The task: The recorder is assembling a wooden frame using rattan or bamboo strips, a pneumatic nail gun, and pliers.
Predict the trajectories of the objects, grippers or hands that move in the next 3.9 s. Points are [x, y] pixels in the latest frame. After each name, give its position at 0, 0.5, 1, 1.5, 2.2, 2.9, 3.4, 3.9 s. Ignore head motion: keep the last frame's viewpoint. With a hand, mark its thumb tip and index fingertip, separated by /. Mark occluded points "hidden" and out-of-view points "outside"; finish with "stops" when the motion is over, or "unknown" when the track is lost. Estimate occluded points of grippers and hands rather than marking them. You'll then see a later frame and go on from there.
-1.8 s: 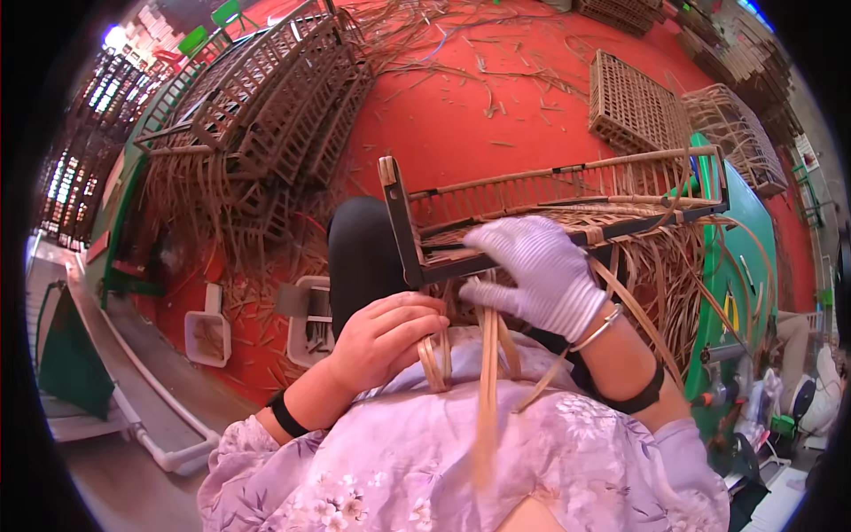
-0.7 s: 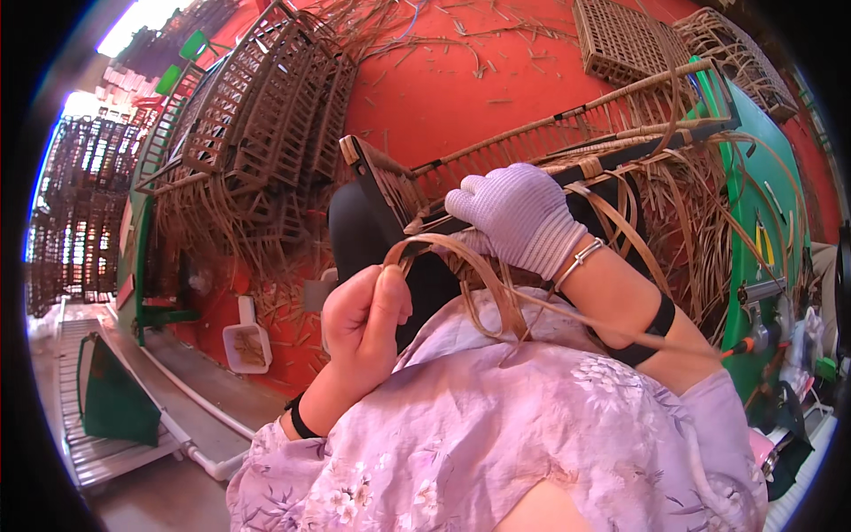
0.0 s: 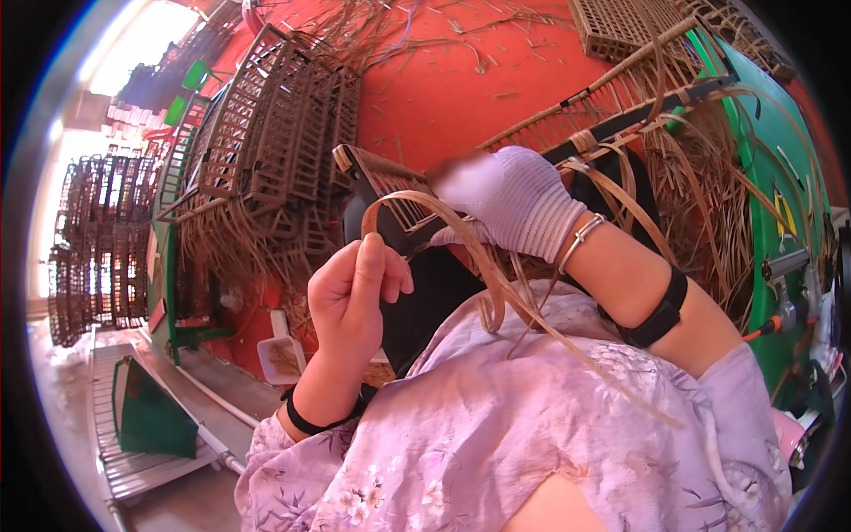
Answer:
wooden frame with woven rattan: [556, 137] [558, 139] [551, 137] [539, 133] [532, 127] [546, 132] [509, 157] [469, 164]
rattan strip: [439, 209] [449, 201] [442, 176] [416, 168] [417, 153] [392, 183] [374, 122] [369, 103]
left hand: [368, 240]/[393, 280] [368, 225]/[391, 274] [360, 209]/[392, 240] [353, 171]/[355, 162] [366, 162]/[362, 150] [327, 163]/[330, 147] [360, 144]/[365, 126] [361, 136]/[360, 132]
right hand: [446, 234]/[466, 199] [443, 229]/[458, 196] [446, 226]/[460, 195] [454, 237]/[472, 203] [457, 241]/[472, 201] [823, 279]/[811, 283] [810, 312]/[802, 315] [812, 270]/[805, 277]

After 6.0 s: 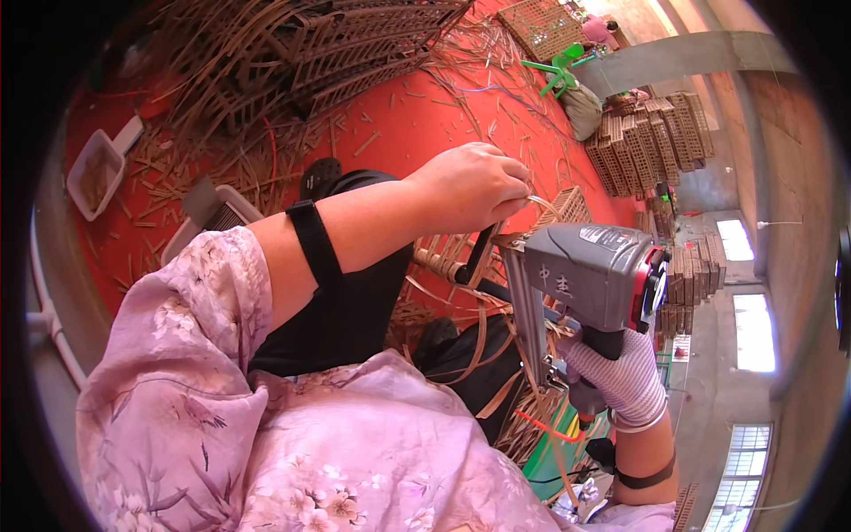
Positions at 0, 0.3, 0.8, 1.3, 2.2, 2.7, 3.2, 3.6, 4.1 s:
wooden frame with woven rattan: [485, 273] [487, 280] [550, 312] [522, 286] [537, 304] [567, 308] [561, 304] [557, 302] [555, 307]
rattan strip: [543, 203] [542, 206] [529, 213] [410, 172] [425, 276] [440, 321] [437, 318] [438, 326] [430, 323]
gray pneumatic nail gun: [578, 293] [583, 302] [633, 421] [551, 468] hidden hidden hidden hidden hidden
yellow-handled pliers: [574, 426] [574, 426] [574, 426] [574, 426] [574, 426] [578, 424] [596, 344] [525, 288] [524, 284]
left hand: [519, 208]/[522, 199] [515, 207]/[517, 197] [502, 198]/[509, 192] [435, 119]/[447, 110] [462, 202]/[483, 196] [465, 245]/[492, 230] [462, 247]/[484, 232] [467, 259]/[488, 244] [464, 253]/[480, 237]
right hand: [560, 351]/[573, 309] [559, 357]/[565, 323] [616, 437]/[617, 421] [555, 470]/[547, 466] [554, 429]/[570, 437] [566, 430]/[571, 439] [578, 350]/[599, 333] [523, 307]/[548, 283] [532, 288]/[550, 290]

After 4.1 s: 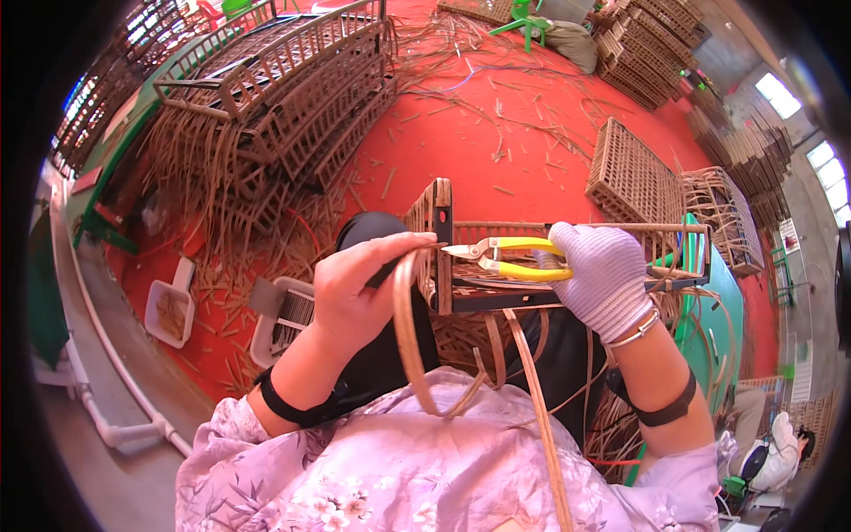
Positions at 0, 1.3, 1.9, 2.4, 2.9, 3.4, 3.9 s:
wooden frame with woven rattan: [552, 269] [568, 259] [583, 270] [587, 266] [591, 262] [594, 269] [584, 274]
rattan strip: [407, 339] [286, 181] [328, 190] [326, 179] [325, 169] [343, 190] [300, 244]
yellow-handled pliers: [512, 257] [689, 383] [698, 388] stops
pink thermos bottle: outside outside outside outside outside [661, 527] [794, 452]
left hand: [418, 260]/[421, 237] [336, 200]/[346, 188] [405, 218]/[402, 220] [411, 202]/[412, 197] [409, 205]/[409, 199] [429, 214]/[420, 217] [422, 247]/[416, 256]
right hand: [539, 254]/[562, 247] [673, 389]/[693, 398] [690, 463]/[682, 463] [639, 524]/[620, 530] [635, 524]/outside [654, 513]/outside [663, 444]/[729, 405]

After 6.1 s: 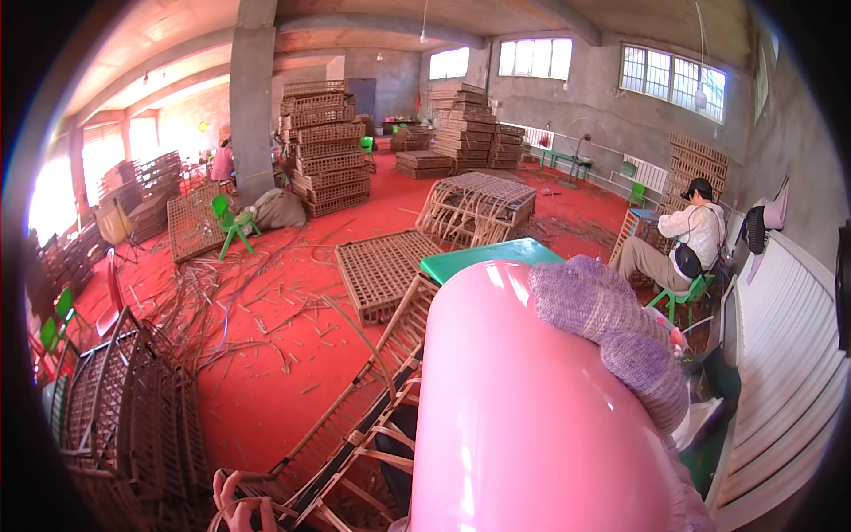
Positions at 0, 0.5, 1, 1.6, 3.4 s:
rattan strip: [215, 521] [216, 521] outside [196, 530] [216, 523]
pink thermos bottle: hidden hidden [511, 446] [484, 447] [522, 446]

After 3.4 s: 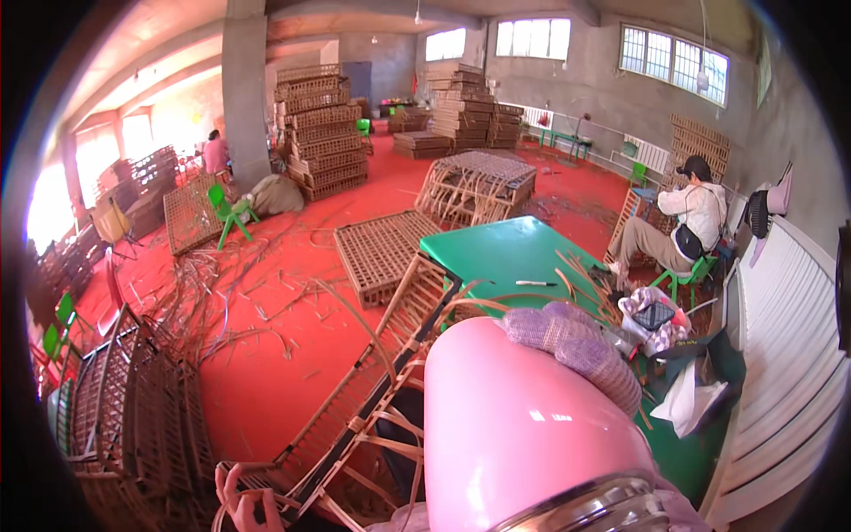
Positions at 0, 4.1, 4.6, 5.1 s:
wooden frame with woven rattan: [366, 406] hidden hidden [373, 388]
pink thermos bottle: [532, 432] hidden hidden [613, 359]

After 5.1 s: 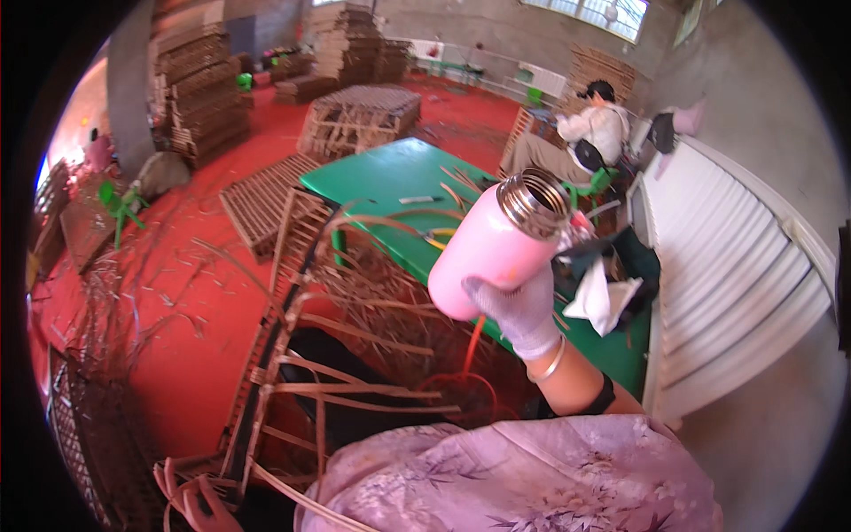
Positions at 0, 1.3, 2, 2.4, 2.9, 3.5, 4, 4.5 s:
wooden frame with woven rattan: [273, 339] [267, 347] [268, 360] [262, 355] [262, 374] [219, 411] [223, 413] [211, 430]
rattan strip: hidden [158, 524] outside [150, 527] outside outside [263, 526] [287, 468]
gray pneumatic nail gun: hidden [500, 261] [500, 261] [500, 261] [506, 264] [500, 254] [367, 297] [246, 469]
pink thermos bottle: [499, 246] [635, 339] [642, 340] [642, 340] hidden hidden hidden hidden
left hand: [197, 480]/[199, 484] [195, 480]/[193, 480] [198, 498]/[204, 499] [181, 488]/[182, 487] [196, 491]/[197, 495] [206, 488]/[205, 496] [208, 479]/[204, 482] [208, 470]/[206, 469]
right hand: [470, 286]/[506, 221] [609, 356]/[628, 367] [524, 258]/[522, 262] [549, 286]/[555, 287] [533, 248]/[528, 257] [515, 225]/[512, 233] [408, 283]/[396, 267] [342, 457]/[292, 446]

